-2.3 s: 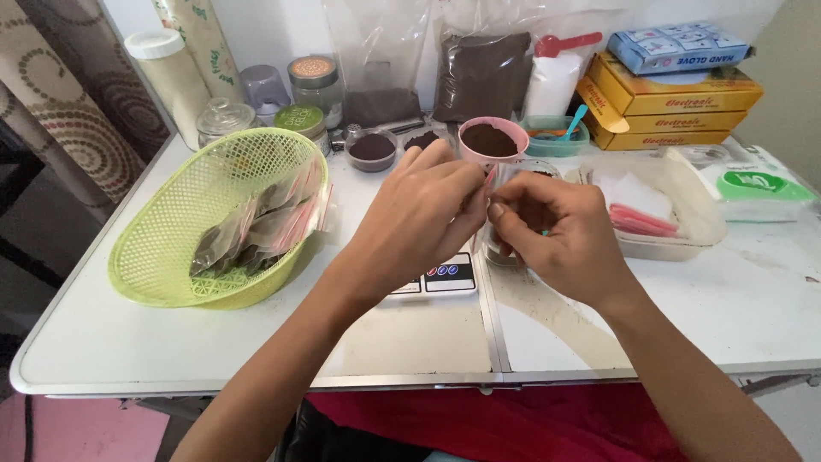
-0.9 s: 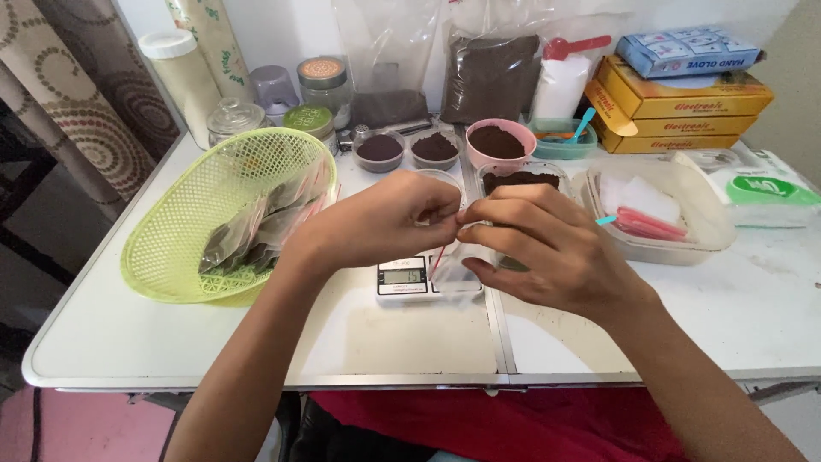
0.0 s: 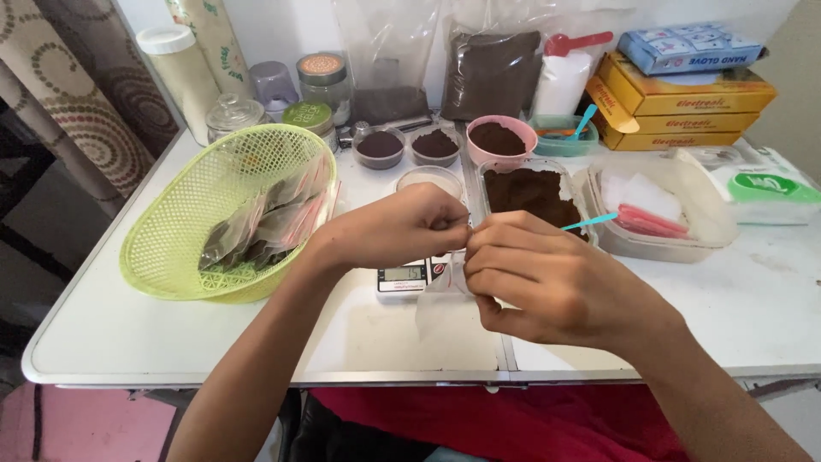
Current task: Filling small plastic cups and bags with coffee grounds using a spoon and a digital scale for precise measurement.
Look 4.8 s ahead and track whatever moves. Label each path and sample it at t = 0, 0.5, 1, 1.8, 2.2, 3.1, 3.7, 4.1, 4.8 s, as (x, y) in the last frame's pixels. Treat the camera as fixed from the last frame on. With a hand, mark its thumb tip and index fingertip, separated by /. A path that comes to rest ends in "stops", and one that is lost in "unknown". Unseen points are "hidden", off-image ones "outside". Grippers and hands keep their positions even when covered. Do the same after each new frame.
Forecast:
small clear zip bag: (448, 285) (463, 263) (505, 228) (515, 190) (513, 196) (499, 211) (516, 231) (512, 189) (413, 154)
teal plastic spoon: (581, 225) (581, 225) (581, 225) (581, 225) (581, 225) (581, 225) (581, 225) (581, 225) (561, 214)
left hand: (456, 238)/(425, 234) (492, 189)/(479, 225) (489, 282)/(505, 213) (486, 183)/(464, 185) (462, 164)/(442, 148) (508, 237)/(518, 172) (532, 218)/(516, 197) (517, 195)/(510, 181) (433, 158)/(423, 136)
right hand: (468, 285)/(483, 291) (478, 267)/(486, 263) (558, 236)/(518, 209) (558, 184)/(534, 175) (576, 205)/(532, 169) (538, 212)/(500, 177) (502, 242)/(495, 233) (546, 169)/(532, 166) (566, 197)/(572, 197)

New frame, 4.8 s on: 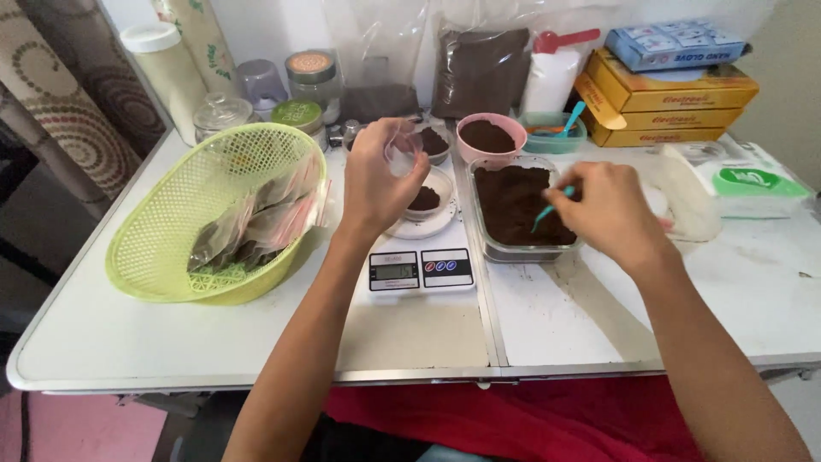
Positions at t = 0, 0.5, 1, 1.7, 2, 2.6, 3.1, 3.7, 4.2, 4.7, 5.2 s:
small clear zip bag: (403, 151) (388, 158) (378, 158) (380, 157) (377, 159) (385, 166) (384, 166) (383, 165) (401, 174) (385, 168) (382, 166)
teal plastic spoon: (549, 209) (547, 186) (482, 161) (456, 161) (463, 151) (410, 154) (452, 173) (459, 162) (428, 170) (458, 160) (438, 183)
left hand: (423, 155)/(412, 133) (404, 160)/(393, 143) (394, 165)/(383, 152) (402, 166)/(389, 144) (403, 169)/(386, 149) (408, 173)/(391, 152) (403, 174)/(393, 160) (405, 172)/(395, 156) (421, 185)/(411, 163) (400, 178)/(392, 163) (396, 174)/(390, 162)
right hand: (554, 193)/(561, 193) (539, 170)/(557, 190) (496, 141)/(489, 154) (466, 140)/(457, 155) (479, 131)/(467, 145) (417, 147)/(412, 150) (460, 155)/(456, 172) (475, 145)/(463, 157) (429, 157)/(425, 168) (469, 148)/(463, 153) (449, 173)/(444, 180)

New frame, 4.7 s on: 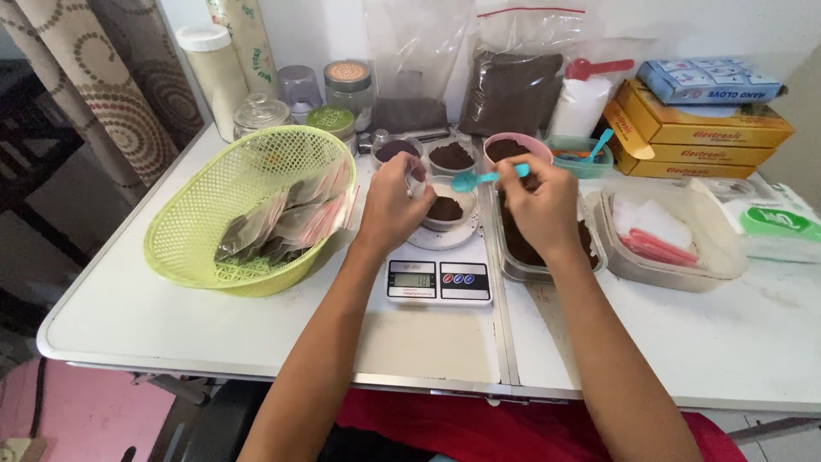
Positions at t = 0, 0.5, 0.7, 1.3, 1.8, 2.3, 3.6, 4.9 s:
teal plastic spoon: (489, 177) (466, 198) (481, 186) (478, 175) (469, 173) (457, 194) (483, 194) (472, 180)
left hand: (429, 189)/(423, 174) (425, 185)/(421, 173) (427, 187)/(422, 172) (437, 197)/(428, 180) (431, 189)/(424, 175) (430, 187)/(429, 174) (432, 187)/(432, 175) (445, 201)/(434, 181)
right hand: (501, 167)/(494, 171) (479, 188)/(473, 195) (496, 177)/(490, 183) (495, 165)/(486, 170) (483, 171)/(479, 166) (463, 193)/(460, 189) (485, 183)/(484, 185) (483, 172)/(478, 172)

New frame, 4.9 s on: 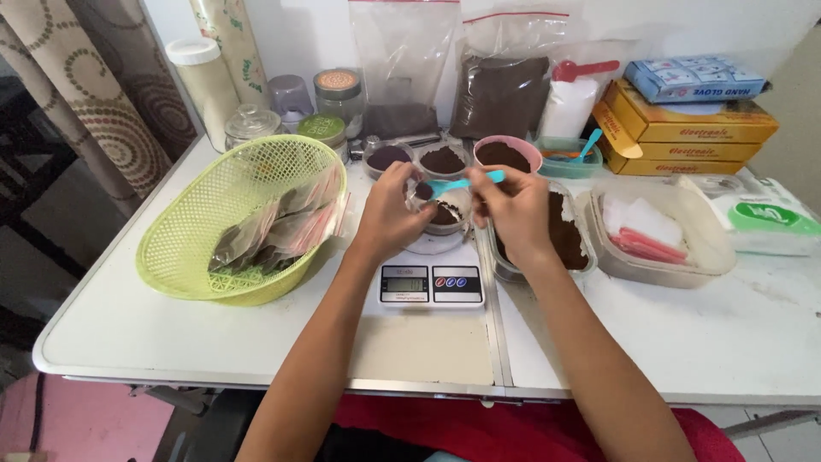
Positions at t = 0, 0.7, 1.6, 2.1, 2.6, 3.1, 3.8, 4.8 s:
small clear zip bag: (417, 191) (409, 192) (406, 191) (411, 192) (411, 193) (399, 183) stops
teal plastic spoon: (460, 184) (469, 188) (476, 188) (477, 179) (444, 188) (455, 205) (452, 205) (448, 207)
left hand: (435, 204)/(423, 185) (421, 199)/(418, 188) (424, 199)/(416, 187) (435, 204)/(419, 193) (434, 203)/(419, 185) (411, 194)/(405, 187) (419, 185)/(415, 182) (421, 184)/(417, 182)
right hand: (471, 175)/(466, 175) (480, 177)/(478, 182) (488, 176)/(483, 184) (491, 168)/(482, 173) (455, 183)/(452, 185) (459, 193)/(456, 196) (457, 198)/(455, 198) (451, 199)/(452, 200)

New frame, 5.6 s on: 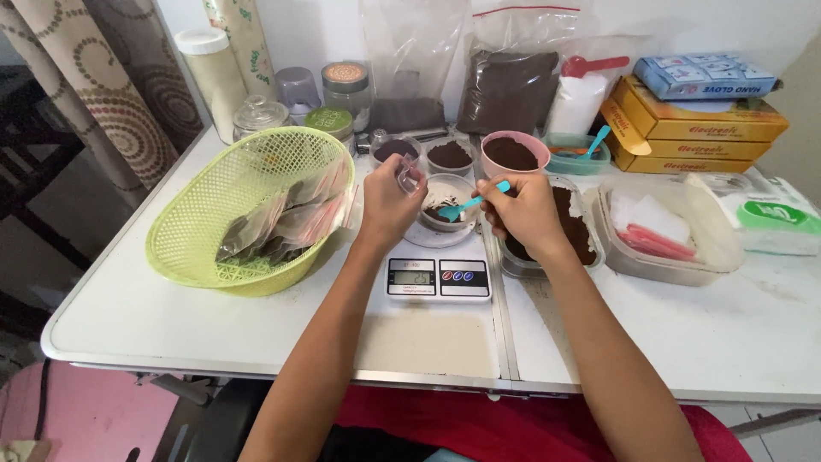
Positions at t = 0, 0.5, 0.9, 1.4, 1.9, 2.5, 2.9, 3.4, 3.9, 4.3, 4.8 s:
small clear zip bag: (409, 175) (409, 174) (415, 183) (423, 187) (415, 183) (414, 182) (414, 185) (419, 187) (419, 185) (414, 182) (406, 177)
teal plastic spoon: (472, 201) (477, 197) (495, 178) (451, 191) (488, 186) (478, 205) (483, 194) (486, 179) (442, 181) (466, 168) (462, 195)
left hand: (423, 178)/(416, 177) (424, 184)/(416, 180) (435, 192)/(425, 185) (443, 201)/(432, 188) (427, 192)/(424, 185) (424, 189)/(422, 183) (427, 190)/(423, 185) (433, 196)/(427, 189) (431, 194)/(423, 182) (424, 191)/(419, 185) (426, 186)/(421, 179)
right hand: (480, 184)/(481, 199) (486, 180)/(485, 191) (507, 162)/(503, 173) (450, 189)/(450, 192) (494, 174)/(496, 178) (486, 196)/(483, 208) (490, 183)/(490, 190) (496, 163)/(495, 175) (438, 179)/(441, 174) (478, 164)/(476, 163) (469, 200)/(465, 192)

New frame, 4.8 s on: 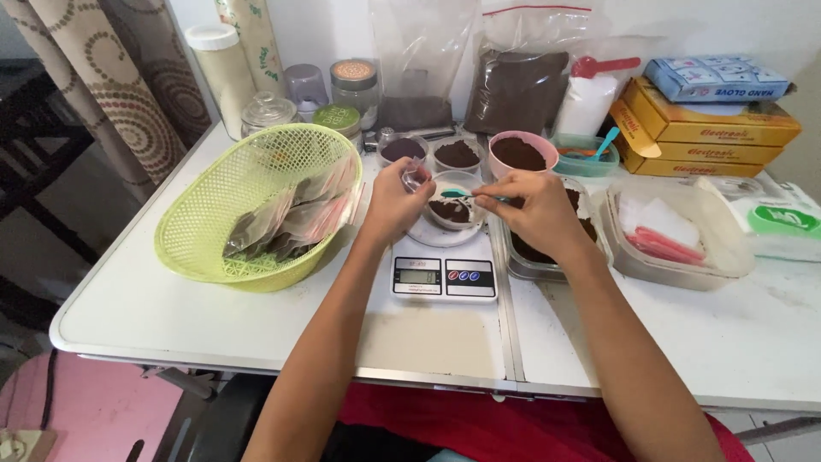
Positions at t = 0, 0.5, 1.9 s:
teal plastic spoon: (470, 195) (467, 202) (481, 183)

